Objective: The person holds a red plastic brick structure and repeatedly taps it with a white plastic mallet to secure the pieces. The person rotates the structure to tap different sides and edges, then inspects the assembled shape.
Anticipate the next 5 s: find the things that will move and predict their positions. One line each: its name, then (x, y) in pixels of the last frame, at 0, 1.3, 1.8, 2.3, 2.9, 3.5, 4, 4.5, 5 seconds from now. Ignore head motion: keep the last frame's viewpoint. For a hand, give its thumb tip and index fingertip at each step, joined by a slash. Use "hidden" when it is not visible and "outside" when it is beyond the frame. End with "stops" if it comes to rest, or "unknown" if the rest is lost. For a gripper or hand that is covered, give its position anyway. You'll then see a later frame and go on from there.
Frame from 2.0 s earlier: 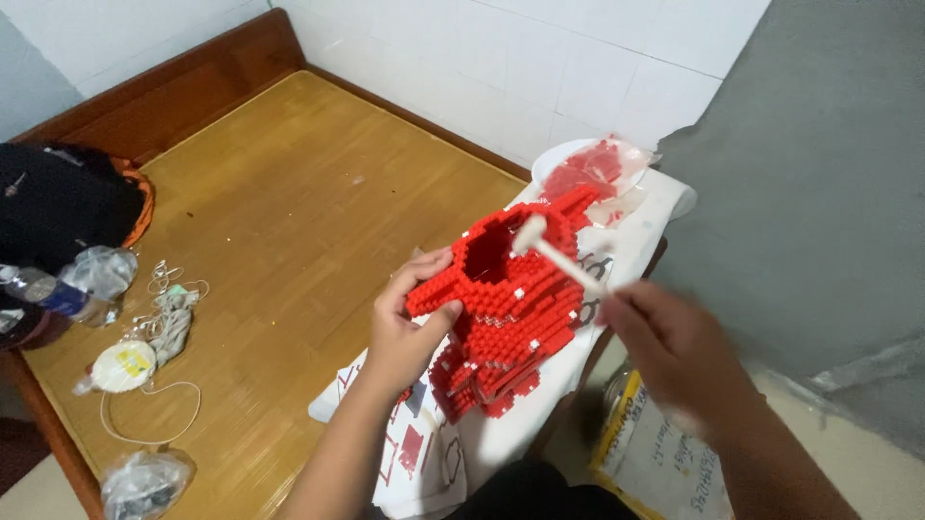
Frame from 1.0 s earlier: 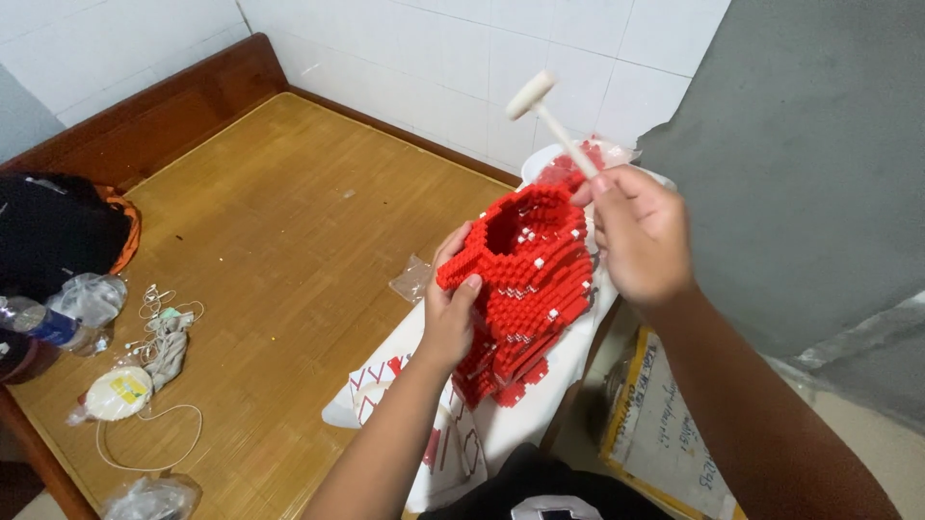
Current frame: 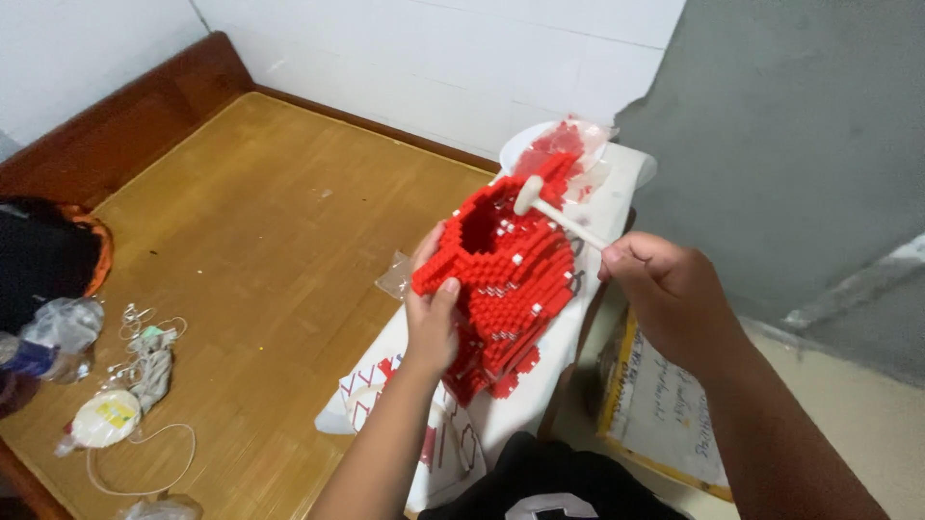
white plastic mallet: (556, 217) (581, 216) (618, 192) (553, 235) (516, 236) (519, 244) (510, 255) (513, 241) (496, 264)
left hand: (459, 277)/(442, 223) (454, 279)/(441, 227) (454, 280)/(440, 227) (456, 277)/(439, 224) (456, 276)/(439, 223) (442, 287)/(422, 255) (439, 284)/(426, 264) (445, 283)/(431, 272) (443, 284)/(429, 276)
right hand: (616, 246)/(604, 284) (623, 262)/(621, 300) (660, 252)/(634, 281) (612, 283)/(583, 311) (556, 272)/(559, 300) (581, 285)/(563, 304) (562, 285)/(556, 311) (560, 292)/(558, 300) (545, 298)/(553, 321)

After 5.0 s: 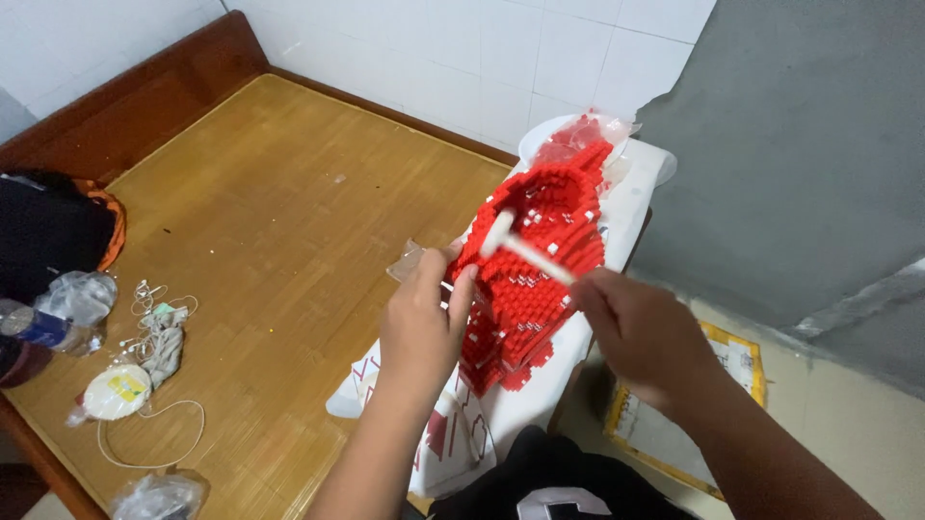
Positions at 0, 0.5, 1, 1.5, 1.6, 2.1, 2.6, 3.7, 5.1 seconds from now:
red plastic brick figure: (532, 267) (532, 267) (532, 270) (533, 268) (532, 267) (537, 264) (541, 240) (537, 247) (596, 260)
white plastic mallet: (526, 253) (563, 222) (614, 181) (587, 237) (677, 217) (605, 239) (670, 245) hidden hidden
left hand: (474, 269)/(458, 261) (475, 269)/(458, 262) (478, 272)/(456, 261) (474, 274)/(453, 271) (473, 274)/(450, 274) (469, 271)/(452, 256) (545, 288)/(458, 212) (558, 288)/(473, 225) (618, 348)/(524, 254)
right hand: (577, 289)/(581, 313) (625, 273)/(595, 292) (648, 270)/(619, 276) (638, 292)/(629, 298) (681, 289)/(666, 306) (651, 299)/(639, 316) (705, 301)/(688, 321) (580, 304)/(577, 288) (682, 278)/(645, 192)

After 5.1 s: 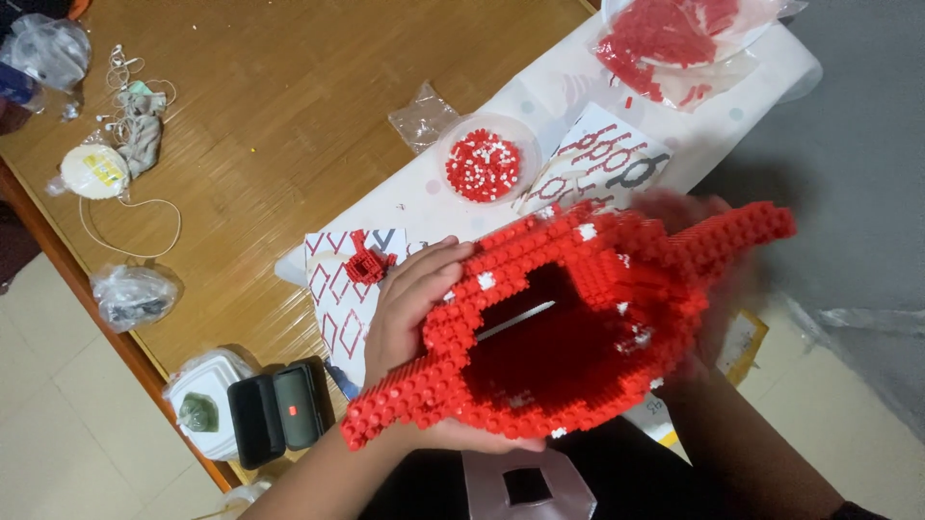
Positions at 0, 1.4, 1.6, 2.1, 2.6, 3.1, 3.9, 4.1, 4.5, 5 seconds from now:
red plastic brick figure: (564, 321) (505, 233) (503, 232) (497, 258) (511, 235) (510, 231) (495, 245) stops
left hand: (535, 450)/(457, 272) (481, 328)/(412, 165) (477, 331)/(410, 162) (409, 382)/(261, 169) (585, 368)/(452, 127) (580, 386)/(453, 131) (343, 242)/(363, 227) (339, 237)/(360, 227) (347, 236)/(371, 224) (360, 233)/(393, 198)
right hand: (686, 384)/(716, 208) (568, 283)/(573, 144) (564, 284)/(577, 146) (752, 285)/(810, 163) (494, 284)/(523, 136) (489, 276)/(489, 134) (635, 115)/(658, 161) (647, 129)/(640, 175) (621, 99)/(653, 134) (604, 99)/(659, 136)

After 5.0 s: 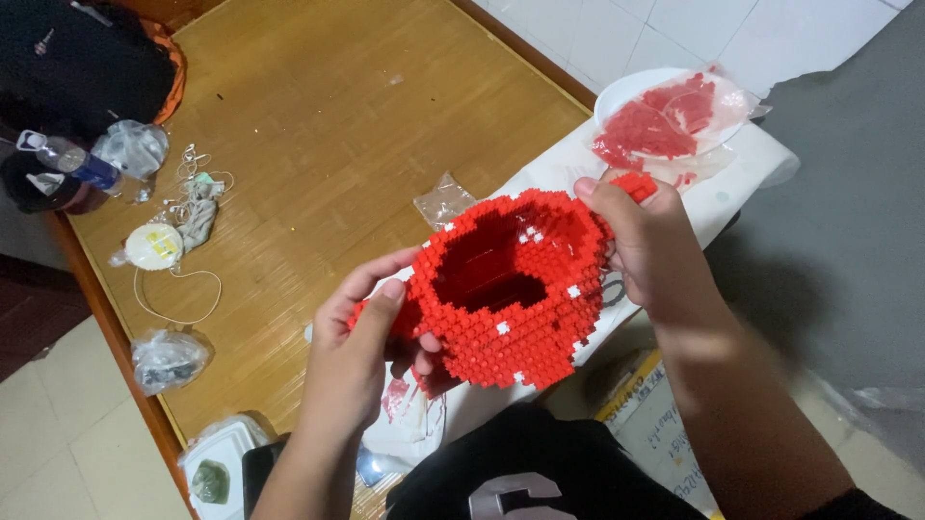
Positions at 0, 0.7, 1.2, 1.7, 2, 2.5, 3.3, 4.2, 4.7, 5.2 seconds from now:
red plastic brick figure: (506, 289) (505, 295) (490, 280) (493, 277) (494, 270) (510, 269) (503, 294) (505, 292) (515, 277) (510, 279)
left hand: (398, 281)/(422, 257) (407, 218)/(460, 187) (360, 272)/(434, 225) (391, 248)/(429, 217) (414, 270)/(415, 215) (461, 376)/(408, 277) (481, 402)/(492, 359) (430, 318)/(380, 220) (374, 265)/(327, 185) (399, 201)/(401, 194)
right hand: (583, 184)/(627, 210) (525, 365)/(572, 307) (551, 326)/(575, 239) (540, 370)/(561, 336) (527, 357)/(559, 317) (602, 298)/(605, 269) (535, 372)/(521, 341) (530, 351)/(634, 279) (628, 328)/(677, 265) (635, 225)/(647, 235)

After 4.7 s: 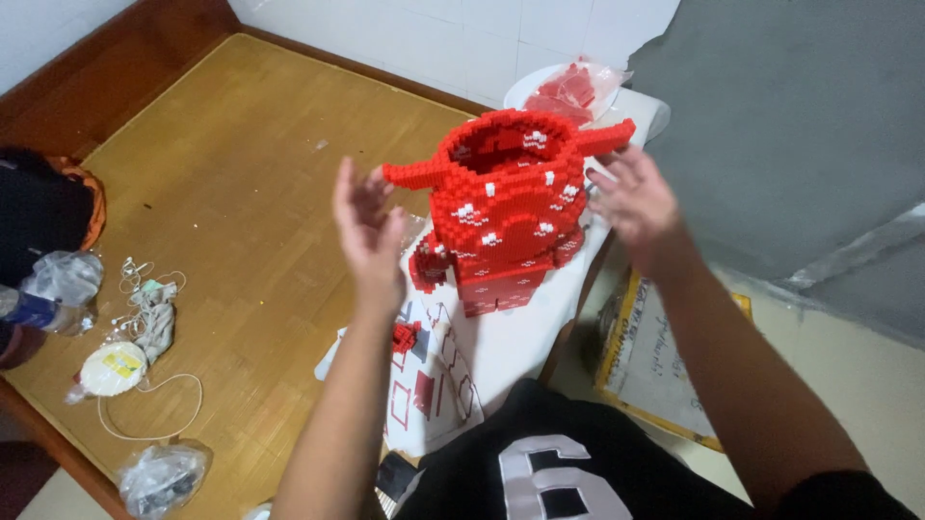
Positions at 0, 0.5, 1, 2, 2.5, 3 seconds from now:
left hand: (401, 209)/(342, 160) (406, 153)/(404, 150) (431, 152)/(428, 188) (474, 122)/(467, 148) (470, 135)/(470, 133) (486, 222)/(480, 130)
right hand: (604, 208)/(620, 151) (581, 124)/(592, 131) (576, 124)/(585, 139) (522, 132)/(521, 126) (521, 129)/(528, 126) (558, 221)/(521, 129)

